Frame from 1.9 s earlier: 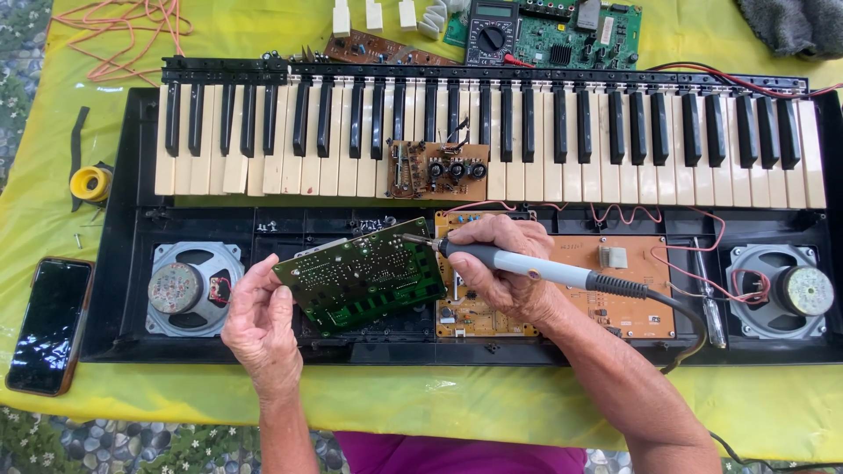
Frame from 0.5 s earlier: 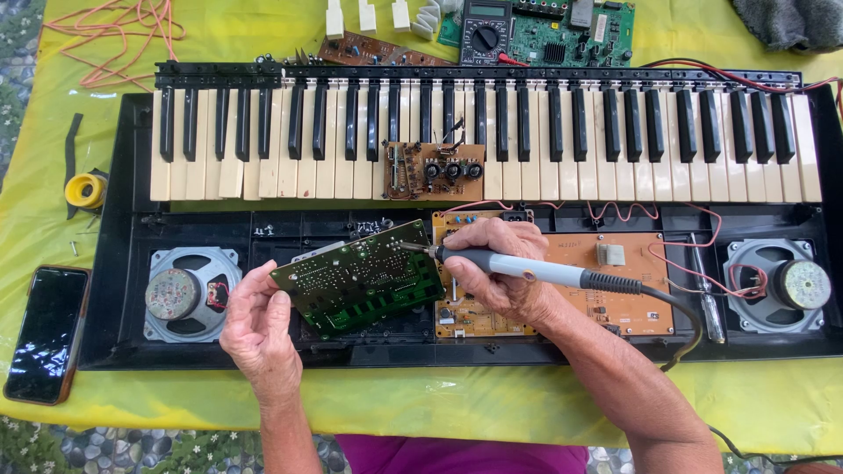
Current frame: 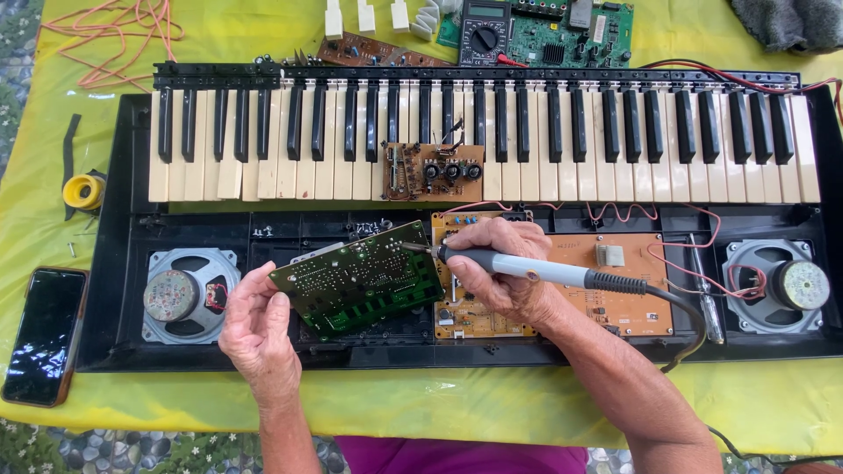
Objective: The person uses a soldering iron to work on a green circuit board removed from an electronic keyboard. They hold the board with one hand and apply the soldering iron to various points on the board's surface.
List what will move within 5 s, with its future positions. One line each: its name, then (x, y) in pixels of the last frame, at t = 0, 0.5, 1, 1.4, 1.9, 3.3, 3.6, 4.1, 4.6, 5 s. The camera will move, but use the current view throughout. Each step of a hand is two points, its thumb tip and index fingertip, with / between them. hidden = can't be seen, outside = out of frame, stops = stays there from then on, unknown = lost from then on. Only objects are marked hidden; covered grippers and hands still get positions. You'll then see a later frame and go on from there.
soldering iron: (524, 267) (528, 265) (534, 266) (530, 267) (523, 269) (533, 264) (545, 260) (541, 257) (550, 252) (554, 253)
right hand: (455, 260)/(454, 245) (458, 256)/(458, 243) (461, 253)/(462, 242) (459, 257)/(460, 245) (454, 260)/(453, 247) (465, 251)/(464, 243) (475, 245)/(474, 238) (475, 243)/(476, 240) (482, 238)/(482, 236) (484, 237)/(484, 237)

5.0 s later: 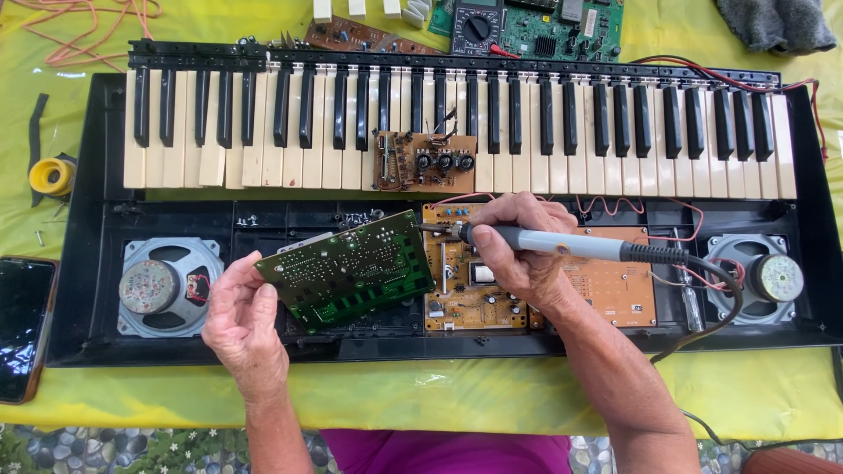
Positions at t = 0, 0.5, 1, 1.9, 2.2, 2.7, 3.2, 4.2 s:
soldering iron: (549, 242) (547, 244) (435, 280) (398, 292) (392, 298) (387, 294) (385, 298) (380, 302)
right hand: (480, 225)/(479, 226) (471, 229)/(471, 223) (386, 282)/(386, 257) (353, 285)/(345, 263) (349, 292)/(339, 271) (347, 292)/(336, 265) (346, 299)/(335, 273) (343, 308)/(329, 280)

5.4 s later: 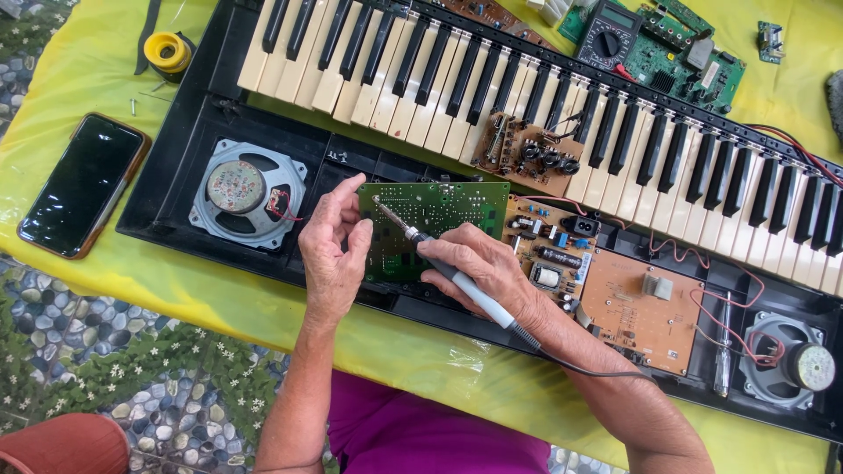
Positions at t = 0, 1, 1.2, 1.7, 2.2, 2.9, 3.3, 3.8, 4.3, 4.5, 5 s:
soldering iron: (460, 278) (469, 282) (465, 281) (469, 283) (475, 285) (480, 288) (481, 290) (484, 291) (488, 290) stops
right hand: (424, 270)/(420, 242) (430, 270)/(427, 246) (427, 270)/(424, 246) (431, 274)/(428, 249) (439, 273)/(434, 249) (444, 271)/(438, 247) (445, 274)/(440, 250) (446, 276)/(440, 252) (451, 273)/(446, 250) (451, 273)/(446, 250) (455, 270)/(451, 246)

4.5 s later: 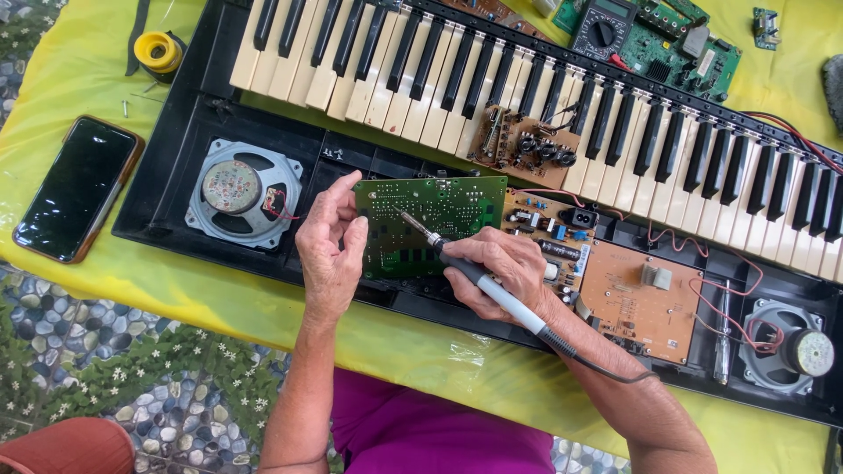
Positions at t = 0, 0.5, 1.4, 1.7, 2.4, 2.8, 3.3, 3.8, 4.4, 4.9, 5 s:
soldering iron: (486, 283) (490, 281) (498, 282) (501, 281) stops
right hand: (450, 267)/(444, 245) (454, 265)/(449, 240) (460, 263)/(458, 240) (463, 259)/(459, 236) (463, 263)/(461, 244) (463, 266)/(458, 246) (461, 267)/(456, 247) (460, 268)/(456, 248) (462, 267)/(457, 247) stops

